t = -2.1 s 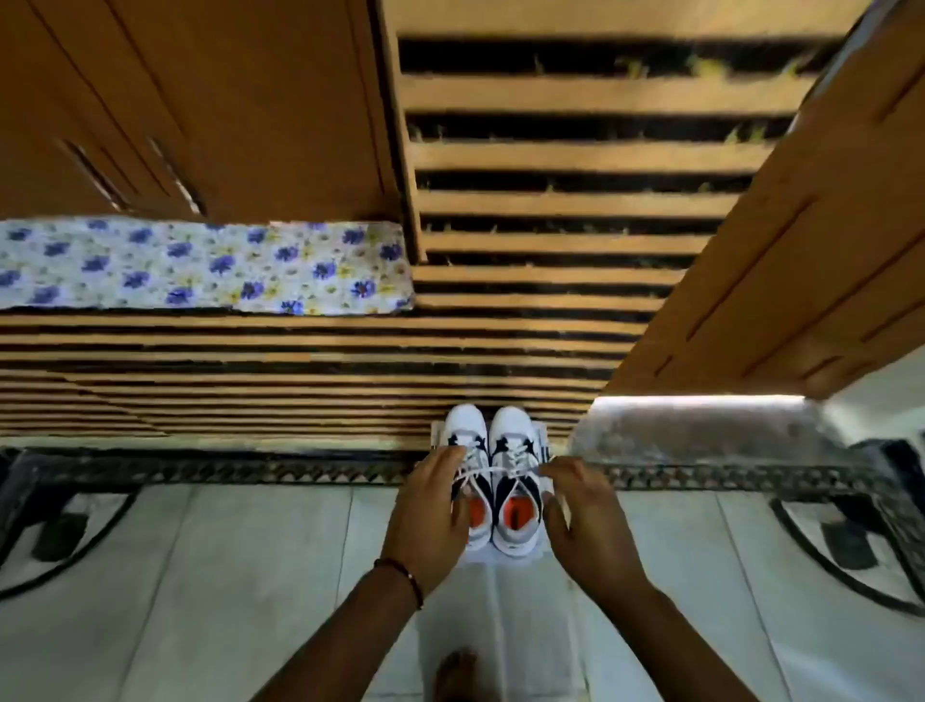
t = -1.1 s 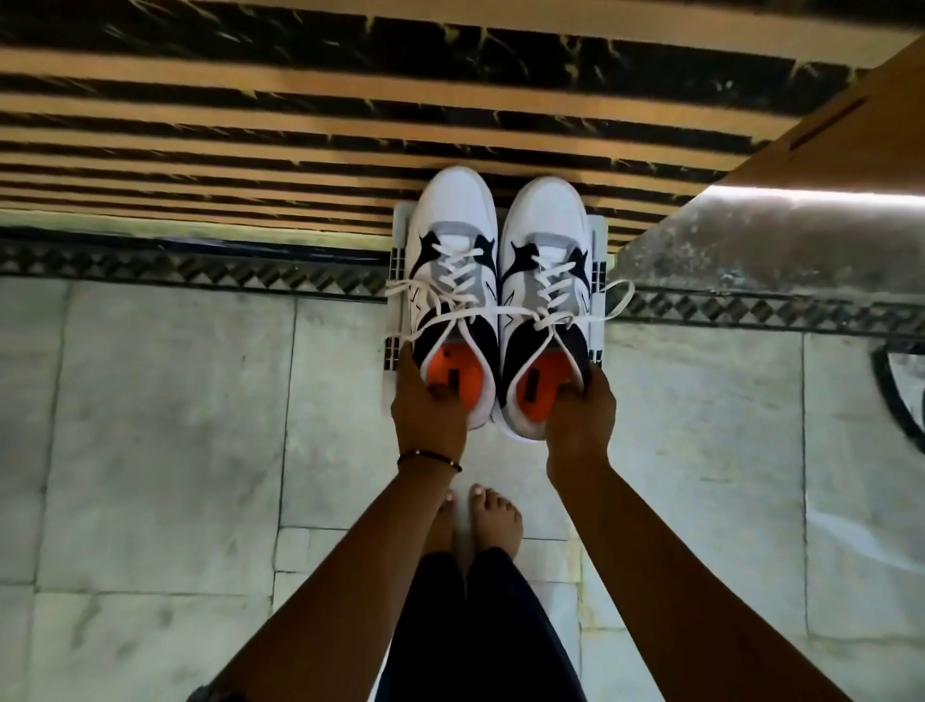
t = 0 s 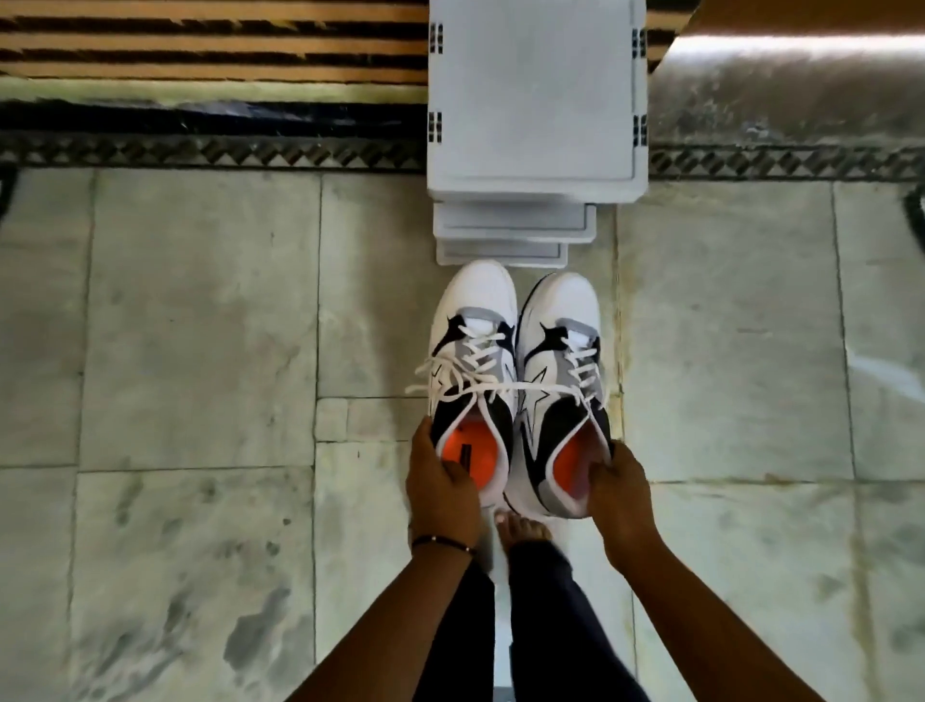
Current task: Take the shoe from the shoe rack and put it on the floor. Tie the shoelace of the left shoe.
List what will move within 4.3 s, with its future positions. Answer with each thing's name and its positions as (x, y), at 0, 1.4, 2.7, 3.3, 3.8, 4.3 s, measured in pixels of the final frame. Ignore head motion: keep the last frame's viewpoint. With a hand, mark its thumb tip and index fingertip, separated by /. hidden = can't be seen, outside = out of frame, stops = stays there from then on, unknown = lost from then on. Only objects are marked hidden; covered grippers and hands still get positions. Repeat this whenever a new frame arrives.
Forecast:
white and black sneaker, right foot: (561, 394) (522, 394) stops
left hand: (443, 460)/(429, 414) (473, 386)/(465, 350) (473, 365)/(480, 336) (476, 372)/(481, 376) (471, 347)/(487, 338) (414, 333)/(423, 337)
right hand: (598, 470)/(586, 458) (504, 368)/(495, 358) (470, 369)/(470, 371) (481, 343)/(477, 349) (479, 358)/(479, 360) (528, 355)/(544, 367)

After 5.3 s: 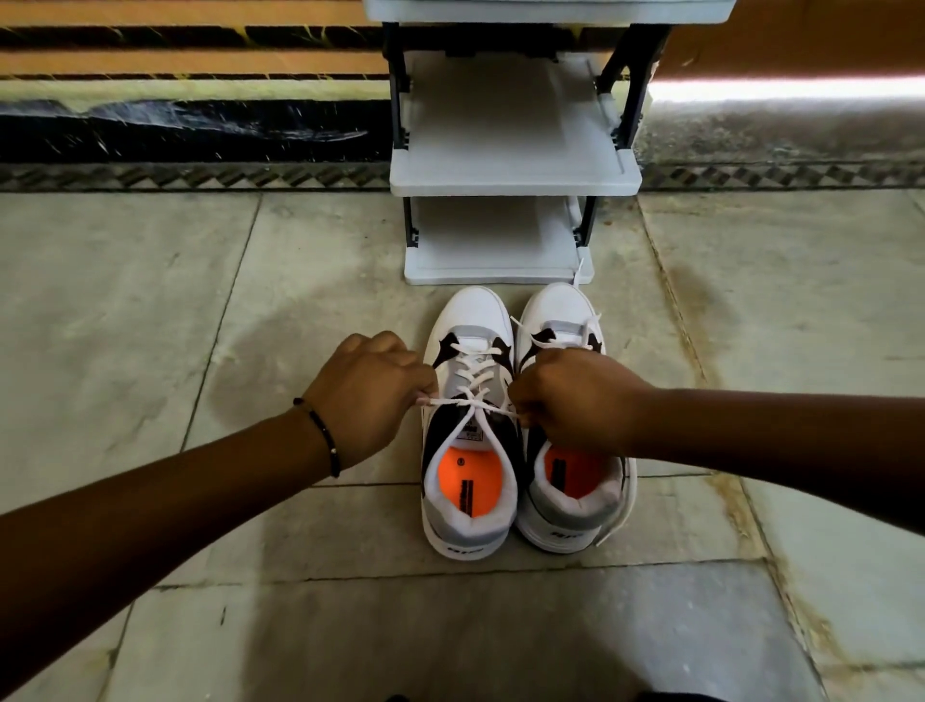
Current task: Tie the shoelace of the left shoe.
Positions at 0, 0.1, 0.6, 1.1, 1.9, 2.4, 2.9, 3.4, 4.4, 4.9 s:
left hand: (407, 403)/(420, 403) (409, 387)/(419, 390) (396, 384)/(407, 381) (413, 332)/(428, 353) (439, 352)/(462, 343) (467, 374)/(469, 366) (460, 363)/(454, 371) (471, 383)/(469, 347) (465, 391)/(456, 363) (449, 353)/(471, 347)
right hand: (531, 406)/(532, 418) (523, 395)/(532, 407) (509, 390)/(519, 397) (489, 343)/(483, 354) (464, 363)/(448, 339) (475, 360)/(450, 361) (476, 356)/(475, 359) (471, 369)/(464, 367) (472, 369)/(466, 366) (459, 379)/(486, 377)

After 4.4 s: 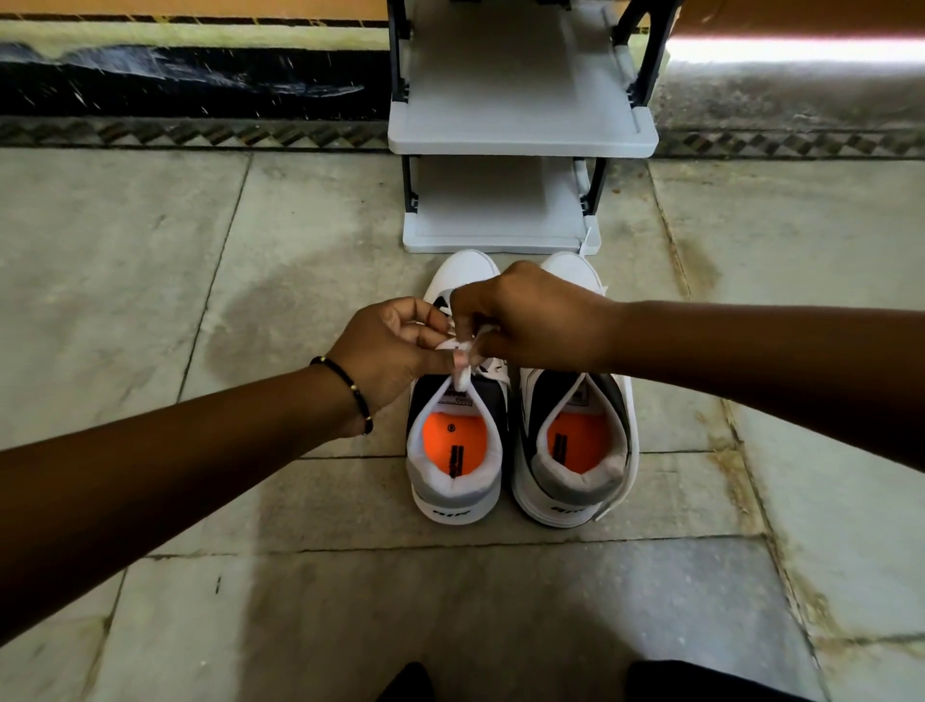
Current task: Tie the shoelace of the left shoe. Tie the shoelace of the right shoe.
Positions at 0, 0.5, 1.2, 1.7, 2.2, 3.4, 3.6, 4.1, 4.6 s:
left hand: (467, 361)/(457, 331) (450, 321)/(474, 315) (450, 331)/(459, 317) (418, 314)/(424, 319) (388, 347)/(395, 348) (558, 358)/(540, 346) (588, 365)/(569, 353) (560, 336)/(565, 311) (579, 329)/(581, 334)
right hand: (474, 338)/(468, 335) (461, 349)/(489, 347) (464, 344)/(480, 331) (480, 331)/(490, 336) (519, 369)/(515, 372) (606, 393)/(658, 400) (588, 373)/(624, 385) (572, 363)/(577, 358) (579, 326)/(591, 342)

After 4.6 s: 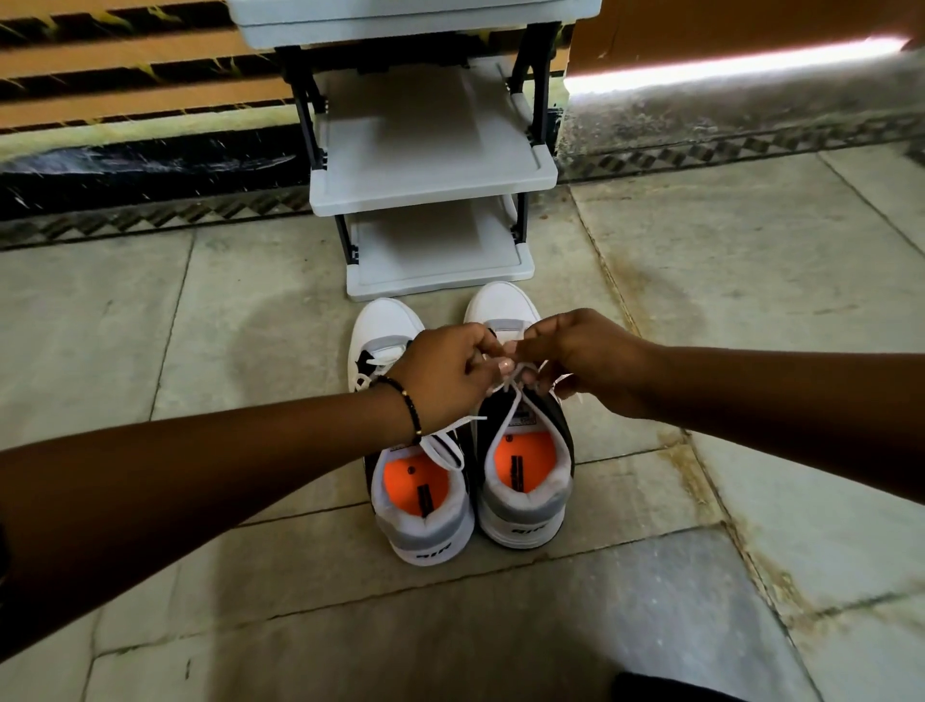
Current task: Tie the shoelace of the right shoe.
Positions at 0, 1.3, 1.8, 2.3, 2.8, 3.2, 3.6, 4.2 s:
left hand: (505, 354)/(509, 359) (432, 288)/(431, 320) (377, 371)/(358, 357) (458, 381)/(467, 388) (430, 376)/(440, 392) (436, 366)/(449, 383) (427, 358)/(449, 370) (476, 316)/(498, 334)
right hand: (504, 352)/(516, 365) (534, 307)/(544, 327) (604, 376)/(627, 372) (538, 387)/(547, 392) (544, 391)/(550, 396) (544, 389)/(550, 389) (545, 374)/(550, 377) (519, 310)/(501, 336)

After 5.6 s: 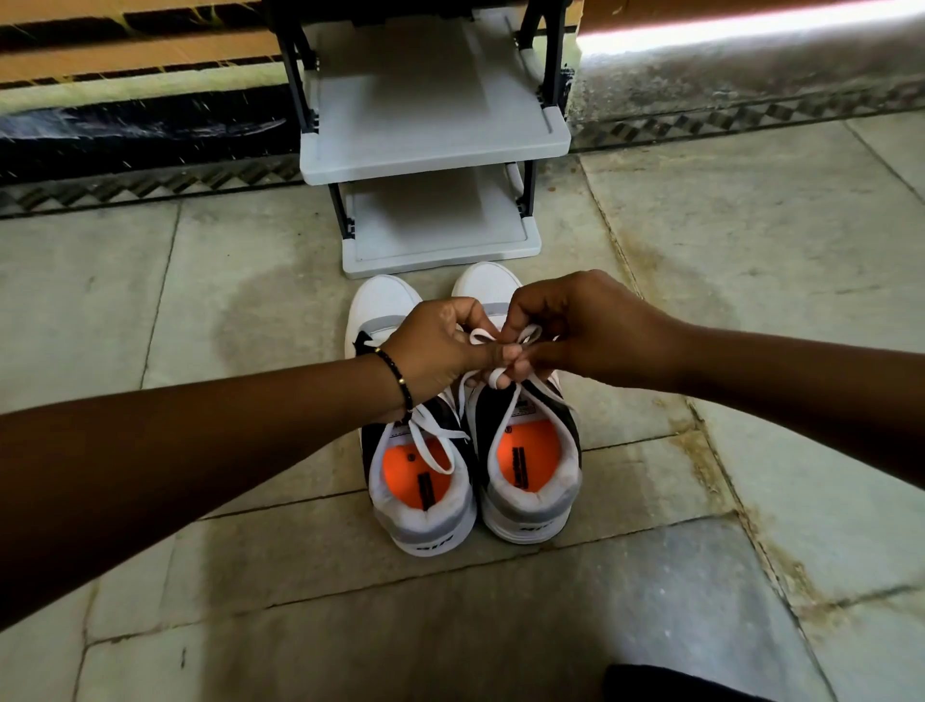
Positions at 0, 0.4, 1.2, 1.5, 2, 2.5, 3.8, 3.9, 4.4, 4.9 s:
left hand: (512, 352)/(497, 342) (507, 343)/(494, 341) (509, 346)/(496, 343) (513, 344)/(501, 340) (509, 337)/(521, 333) (517, 342)/(518, 338) (502, 345)/(520, 336) (509, 346)/(525, 337) (504, 313)/(518, 320) (487, 327)/(471, 329)
right hand: (521, 357)/(505, 347) (524, 326)/(527, 327) (529, 361)/(501, 296) (525, 335)/(509, 337) (530, 338)/(521, 345) (536, 339)/(514, 343) (493, 382)/(519, 368) (494, 371)/(497, 324) (529, 333)/(520, 322) (560, 351)/(559, 360)

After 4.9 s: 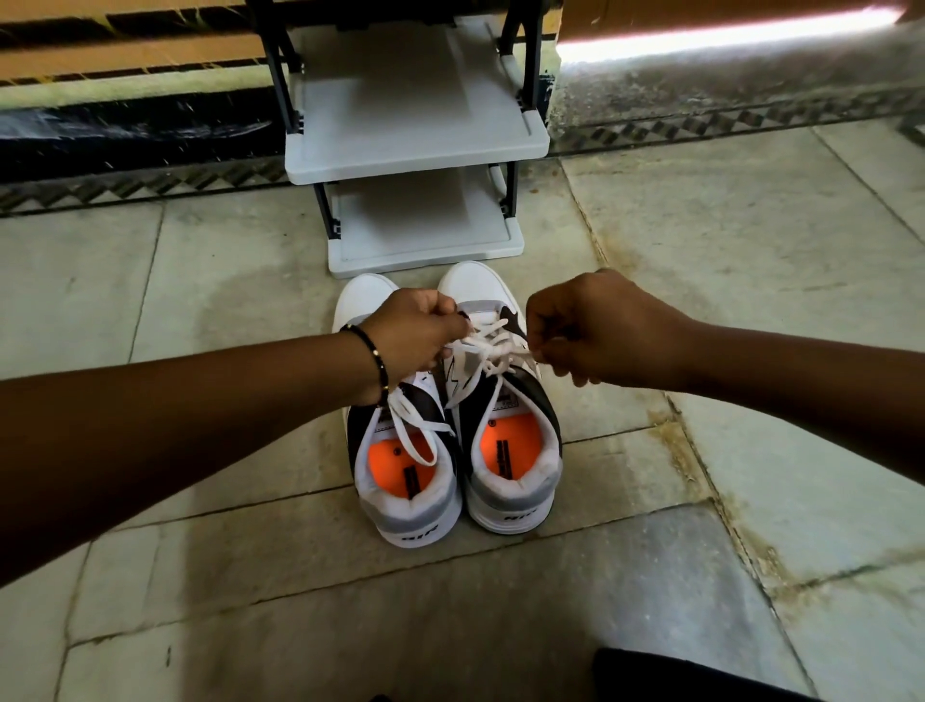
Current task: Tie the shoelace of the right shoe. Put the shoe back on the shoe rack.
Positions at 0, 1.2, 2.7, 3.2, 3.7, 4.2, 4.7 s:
white and black sneaker, left foot: (395, 408) (395, 408) (395, 408) (396, 408) (391, 407) (389, 395) (380, 376)
white and black sneaker, right foot: (497, 397) (499, 397) (500, 398) (502, 402) (492, 395) (489, 381) (482, 365)
left hand: (470, 321)/(455, 323) (485, 361)/(499, 350) (451, 350)/(471, 354) (395, 396)/(374, 321) (381, 473)/(376, 374) (400, 443)/(368, 375) (370, 418)/(350, 369)
right hand: (540, 343)/(539, 352) (520, 381)/(515, 380) (525, 373)/(517, 367) (538, 393)/(552, 372) (523, 420)/(533, 439) (523, 431)/(501, 379) (507, 411)/(504, 373)

